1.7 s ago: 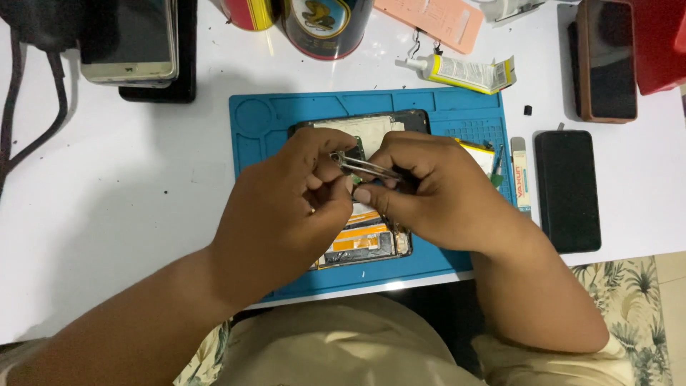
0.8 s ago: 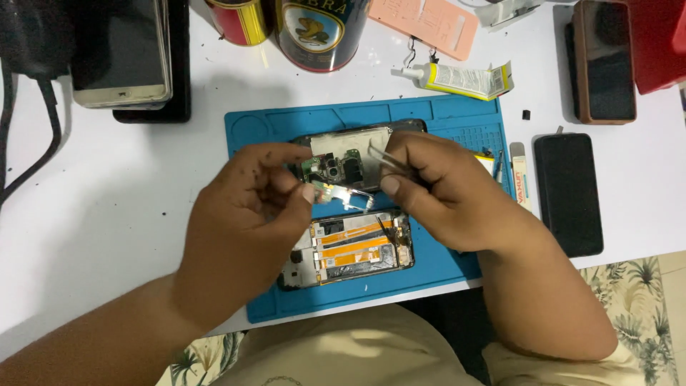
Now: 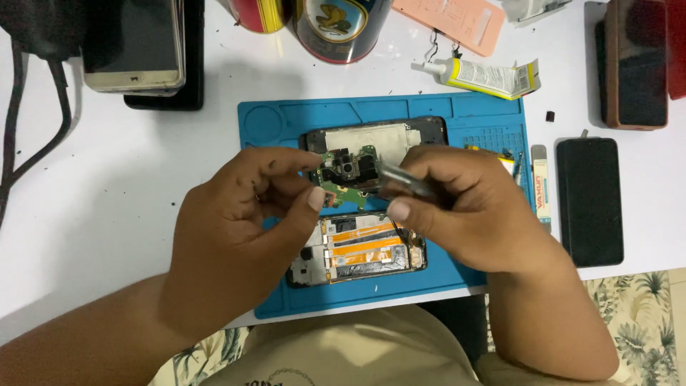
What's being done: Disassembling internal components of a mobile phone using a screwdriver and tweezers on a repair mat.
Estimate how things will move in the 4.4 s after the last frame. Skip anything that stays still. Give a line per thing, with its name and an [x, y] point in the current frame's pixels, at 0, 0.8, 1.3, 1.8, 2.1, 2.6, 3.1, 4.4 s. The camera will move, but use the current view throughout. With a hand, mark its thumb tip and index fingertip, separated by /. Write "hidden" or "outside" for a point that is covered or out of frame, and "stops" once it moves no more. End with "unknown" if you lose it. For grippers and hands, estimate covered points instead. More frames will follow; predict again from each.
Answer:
curved metal tweezers: [414, 184] [443, 184] [424, 170] [411, 185] [410, 189] [439, 148] [498, 147] [488, 176]
small green charging board: [344, 194] [357, 204] [366, 200] [355, 202] [350, 197] [401, 150] stops
left hand: [311, 195]/[310, 163] [333, 218]/[343, 193] [331, 213]/[343, 202] [326, 203]/[340, 207] [331, 201]/[322, 211] [316, 206]/[345, 173] [327, 222]/[340, 165] [343, 290]/[358, 244]
right hand: [389, 209]/[392, 205] [394, 210]/[409, 191] [403, 203]/[407, 205] [389, 203]/[399, 204] [383, 200]/[394, 196] [440, 161]/[439, 161] [479, 147]/[491, 147] [450, 236]/[433, 219]

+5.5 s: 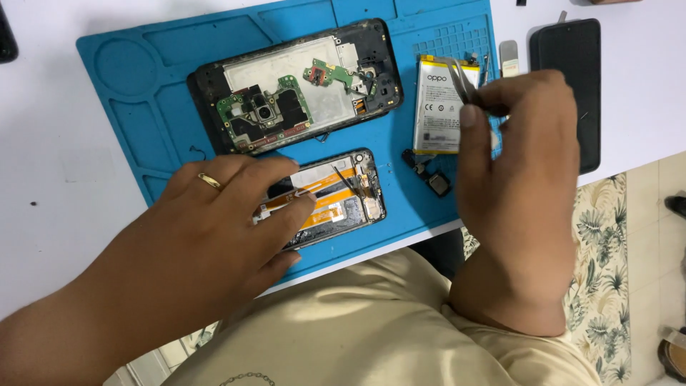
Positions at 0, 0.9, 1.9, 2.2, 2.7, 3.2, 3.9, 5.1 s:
curved metal tweezers: [466, 92] [418, 166] [406, 168] [400, 172] [399, 170] [395, 167] [399, 157] [396, 158]
left hand: [285, 256]/[300, 206] [299, 261]/[315, 199] [304, 259]/[316, 196] stops
right hand: [477, 108]/[486, 99] [417, 170]/[431, 161] [411, 171]/[411, 160] [409, 182]/[406, 169] [409, 183]/[408, 167] [404, 178]/[408, 174] [422, 164]/[414, 158] [437, 164]/[408, 155]

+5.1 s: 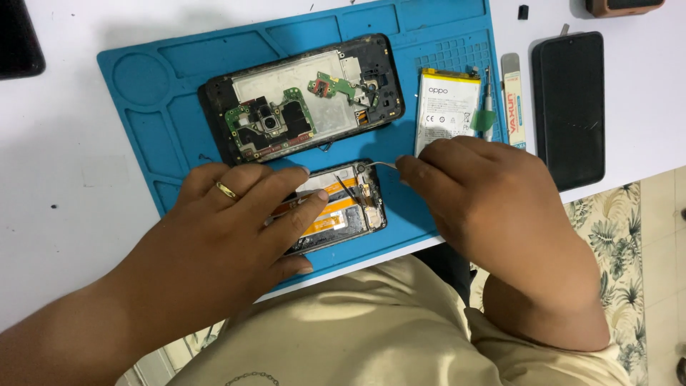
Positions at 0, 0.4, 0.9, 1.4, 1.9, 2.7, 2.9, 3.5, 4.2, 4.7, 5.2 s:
curved metal tweezers: [393, 166] [391, 169] [369, 189] [373, 180] [410, 149] [506, 143] [482, 199] [420, 255] [429, 261] [411, 260] [389, 252]
left hand: [302, 268]/[319, 204] [303, 264]/[316, 202] [302, 265]/[315, 203] [302, 265]/[315, 202] [299, 265]/[312, 204] [297, 266]/[310, 205] [297, 265]/[310, 205] [298, 261]/[313, 203] [297, 266]/[313, 203] [301, 262]/[306, 199] [251, 187]/[253, 164]
right hand: [434, 173]/[405, 164] [426, 167]/[403, 168] [383, 178]/[351, 167] [384, 178]/[361, 165] [414, 149]/[400, 143] [480, 144]/[470, 129] [461, 195]/[442, 179] [416, 254]/[386, 227] [419, 256]/[412, 242] [402, 258]/[394, 233] [379, 252]/[370, 220]

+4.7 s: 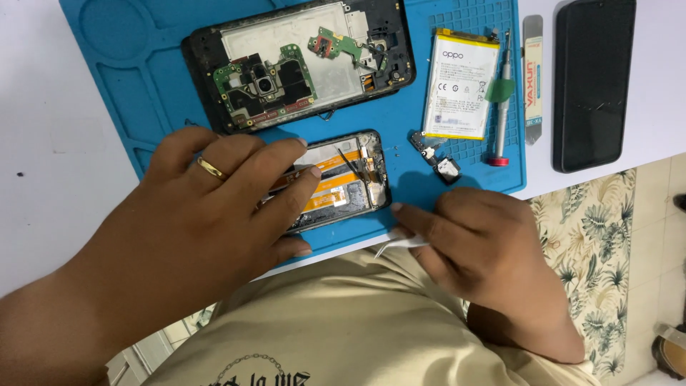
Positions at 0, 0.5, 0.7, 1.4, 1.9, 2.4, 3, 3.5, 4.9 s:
curved metal tweezers: [418, 241] [394, 233] [396, 213] [445, 175] [477, 209] [444, 219] [442, 224] [459, 219] [442, 191]
left hand: [300, 242]/[306, 174] [245, 157]/[248, 133] [273, 170]/[266, 158] [322, 251]/[343, 189] [315, 249]/[343, 186] stops
right hand: [408, 239]/[400, 212] [383, 232]/[374, 198] [371, 213]/[386, 157] [465, 204]/[466, 147] [455, 206]/[459, 197] [404, 211]/[416, 209] [410, 213]/[410, 213] [417, 217]/[417, 215] [400, 180]/[414, 182]

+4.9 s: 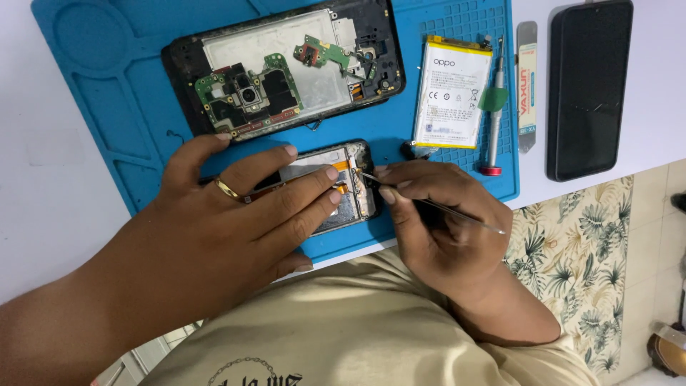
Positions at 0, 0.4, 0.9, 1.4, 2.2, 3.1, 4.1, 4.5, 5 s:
curved metal tweezers: [434, 204] [435, 205] [516, 224] [408, 156] [380, 187] stops
green phone motherboard with camera: [247, 95] [247, 95] [247, 95] [247, 95] [247, 106] [26, 131] [227, 162] [274, 176] [332, 242]
phone frame with orange flex cables: [298, 192] [298, 192] [298, 192] [298, 192] [298, 192] [295, 214] [292, 227] stops
left hand: [303, 262]/[334, 198] [305, 255]/[335, 198] [226, 156]/[247, 146] [199, 195]/[171, 146] [245, 131]/[215, 102] [16, 147]/outside [217, 185]/[199, 146] [271, 231]/[246, 159] [273, 286]/[290, 272]
right hand: [391, 192]/[405, 195] [393, 191]/[405, 195] [471, 217]/[507, 185] [397, 190]/[411, 136] [395, 200]/[407, 140] [293, 267]/[308, 179] [320, 191]/[317, 96] [305, 173]/[294, 120] [386, 271]/[378, 246]

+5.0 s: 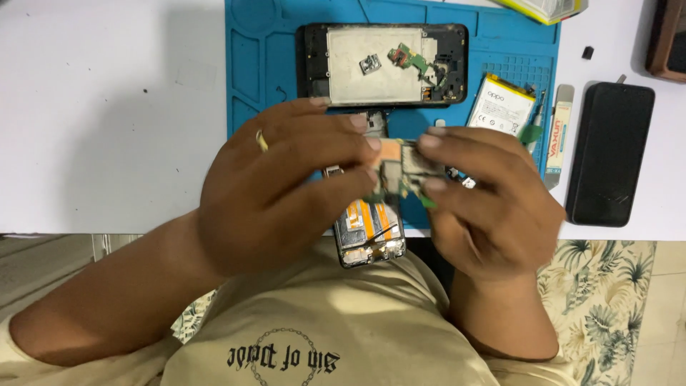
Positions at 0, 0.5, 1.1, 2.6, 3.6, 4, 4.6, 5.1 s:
green phone motherboard with camera: [402, 169] [414, 212] [398, 204] [392, 193] [450, 142] [455, 135] [569, 139] [544, 135]
phone frame with orange flex cables: [362, 206] [362, 206] [362, 206] [362, 206] [365, 189] [363, 194] [410, 235] [419, 275]
left hand: [358, 179]/[369, 178] [376, 242]/[381, 253] [374, 232]/[372, 245] [371, 230]/[360, 241] [345, 191]/[303, 132] [354, 187]/[312, 97] [390, 266]/[386, 170] [382, 318]/[401, 200]
right hand: [435, 201]/[433, 185] [445, 245]/[459, 233] [423, 252]/[420, 268] [408, 217]/[435, 228] [469, 171]/[473, 165] [470, 169]/[477, 161] [563, 177]/[575, 151] [545, 169]/[560, 155]

